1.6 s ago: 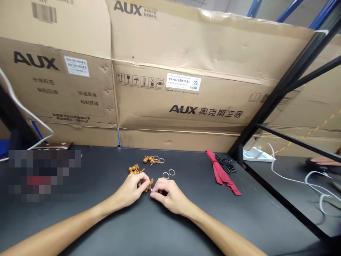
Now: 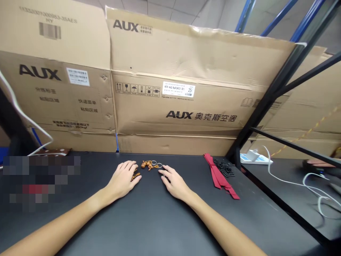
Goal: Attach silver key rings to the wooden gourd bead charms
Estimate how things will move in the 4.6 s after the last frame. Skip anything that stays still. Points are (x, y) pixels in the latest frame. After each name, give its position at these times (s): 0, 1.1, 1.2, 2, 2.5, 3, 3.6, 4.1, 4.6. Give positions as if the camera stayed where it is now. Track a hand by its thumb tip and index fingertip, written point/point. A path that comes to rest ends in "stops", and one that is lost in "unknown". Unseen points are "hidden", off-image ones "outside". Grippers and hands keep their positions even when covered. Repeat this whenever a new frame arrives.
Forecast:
wooden gourd charm: (151, 167) (154, 189) (154, 189) (153, 187) (154, 191) (151, 192) stops
silver key ring: (159, 166) hidden hidden (158, 190) (158, 190) (155, 194) (155, 193) stops
left hand: (140, 174)/(139, 168) (152, 188)/(155, 191) (151, 187)/(154, 191) (151, 186)/(155, 190) (153, 183)/(152, 193) (152, 183)/(151, 193) stops
right hand: (163, 177)/(159, 171) (158, 193)/(154, 191) (158, 193)/(155, 192) (158, 186)/(156, 187) (157, 186)/(160, 187) (156, 190)/(155, 192) (153, 190)/(157, 194) (153, 195)/(155, 198) (153, 195)/(155, 199)

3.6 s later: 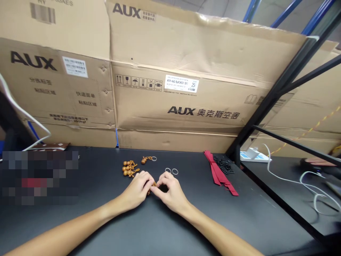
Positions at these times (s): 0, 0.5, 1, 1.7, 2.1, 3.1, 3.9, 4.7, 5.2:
wooden gourd charm: (152, 187) (151, 186) (152, 186) (151, 186) (145, 179) (144, 177) hidden hidden hidden
wooden gourd charm: (145, 160) (145, 160) (145, 160) (145, 160) (145, 160) (145, 160) (154, 171) (145, 182) (152, 185)
silver key ring: (155, 189) (154, 188) (155, 186) (155, 185) (159, 181) (163, 176) hidden hidden hidden
silver key ring: (154, 159) (154, 159) (154, 159) (154, 159) (154, 159) (154, 159) hidden (161, 181) (159, 185)
left hand: (153, 179)/(151, 189) (151, 177)/(150, 186) (152, 178)/(150, 187) (151, 177)/(150, 185) (144, 171)/(143, 177) (142, 169)/(142, 174) (154, 174)/(154, 178) (149, 180)/(154, 174) (154, 183)/(155, 188)
right hand: (153, 187)/(157, 190) (153, 191)/(155, 194) (153, 191)/(155, 195) (154, 188)/(154, 193) (159, 183)/(160, 187) (162, 179)/(163, 180) (158, 183)/(158, 175) (159, 181)/(159, 187) (158, 185)/(157, 193)

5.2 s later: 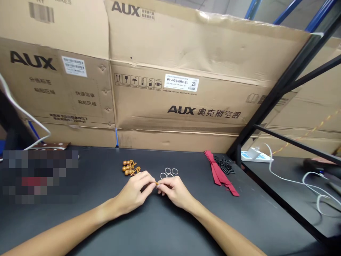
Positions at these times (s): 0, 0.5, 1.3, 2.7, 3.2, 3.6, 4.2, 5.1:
bunch of wooden gourd charms: (129, 168) (129, 168) (129, 168) (129, 168) (139, 172) (145, 175) (155, 196) (164, 173)
bunch of silver key rings: (169, 173) (169, 173) (169, 173) (169, 173) (169, 173) (158, 169) (146, 166) (141, 169)
wooden gourd charm: (152, 185) (151, 190) (150, 191) (149, 189) (144, 174) hidden hidden hidden
silver key ring: (159, 185) (157, 186) (155, 186) (156, 184) (163, 177) hidden hidden hidden
left hand: (153, 183)/(155, 188) (153, 183)/(152, 190) (153, 181)/(152, 188) (152, 179)/(151, 186) (143, 171)/(144, 174) (148, 180)/(150, 175) (159, 203)/(164, 191) (140, 175)/(147, 167)
right hand: (157, 185)/(156, 193) (159, 181)/(163, 184) (154, 186)/(156, 193) (155, 186)/(157, 192) (167, 175)/(166, 178) (161, 174)/(157, 166) (150, 155)/(143, 156) (162, 185)/(157, 176)

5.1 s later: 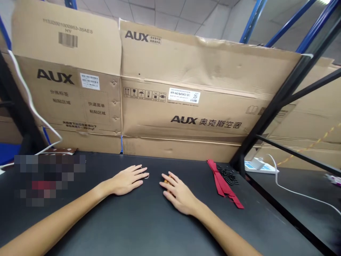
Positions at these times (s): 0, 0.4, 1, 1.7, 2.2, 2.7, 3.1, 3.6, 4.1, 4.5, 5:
bunch of wooden gourd charms: (168, 181) (169, 176) (172, 172) stops
bunch of silver key rings: (146, 176) (143, 174) (138, 170) stops
wooden gourd charm: hidden hidden hidden hidden hidden hidden hidden (177, 178) (177, 179) (161, 191) (160, 190)
silver key ring: hidden hidden (146, 173) (146, 173) (146, 173) (146, 173) (146, 173) (146, 173) (146, 173) (149, 182) (152, 195)
right hand: (165, 193)/(160, 184) (162, 182)/(161, 169) (156, 220)/(152, 190) (157, 221)/(151, 191) (158, 215)/(152, 190) (157, 210)/(153, 187) (159, 203)/(156, 186) (179, 177)/(182, 179) (180, 175)/(182, 181) (168, 186)/(169, 190) (166, 188)/(168, 192)

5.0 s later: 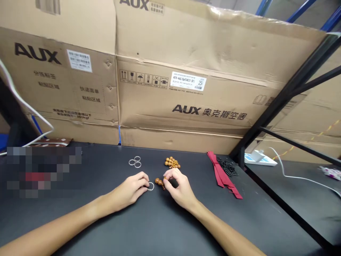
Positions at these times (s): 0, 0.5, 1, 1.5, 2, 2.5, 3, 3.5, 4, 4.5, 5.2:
wooden gourd charm: (159, 182) (161, 192) (163, 196) (165, 195) (164, 189) hidden hidden hidden hidden hidden (160, 188)
left hand: (147, 187)/(150, 191) (147, 184)/(149, 190) (149, 186)/(152, 191) (144, 189)/(154, 189) (149, 188)/(153, 190) (149, 190)/(152, 193) (147, 190)/(151, 195) (150, 185)/(154, 185) (152, 193)/(150, 196) (153, 196)/(154, 200) (153, 194)/(152, 198)
right hand: (165, 179)/(167, 184) (162, 179)/(163, 182) (158, 184)/(158, 186) (158, 188)/(158, 190) (158, 186)/(157, 191) (158, 186)/(156, 190) (155, 189)/(154, 192) (155, 186)/(151, 188) (158, 186)/(154, 187) (156, 187)/(152, 190) (158, 186)/(154, 187)

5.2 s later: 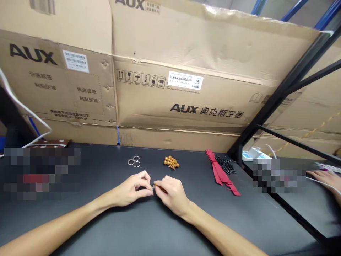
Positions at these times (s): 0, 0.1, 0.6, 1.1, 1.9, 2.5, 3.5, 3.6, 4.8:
wooden gourd charm: (159, 187) (159, 187) (158, 187) (162, 186) (164, 187) (164, 186) (162, 177) (161, 175) (159, 172)
silver key ring: (153, 188) (153, 188) (153, 188) (152, 186) (152, 185) (152, 186) (148, 179) (147, 175) (146, 172)
left hand: (152, 192)/(152, 197) (152, 193)/(152, 196) (151, 190)/(150, 195) (149, 184)/(150, 189) (151, 188)/(149, 192) (151, 188)/(148, 192) (145, 180)/(147, 182) (144, 179)/(148, 177) (139, 196)/(142, 173)
right hand: (157, 185)/(154, 186) (157, 186)/(154, 187) (156, 186)/(154, 188) (156, 184)/(157, 190) (157, 181)/(157, 186) (157, 183)/(157, 188) (160, 178)/(160, 177) (161, 176)/(161, 173) (163, 188)/(165, 169)

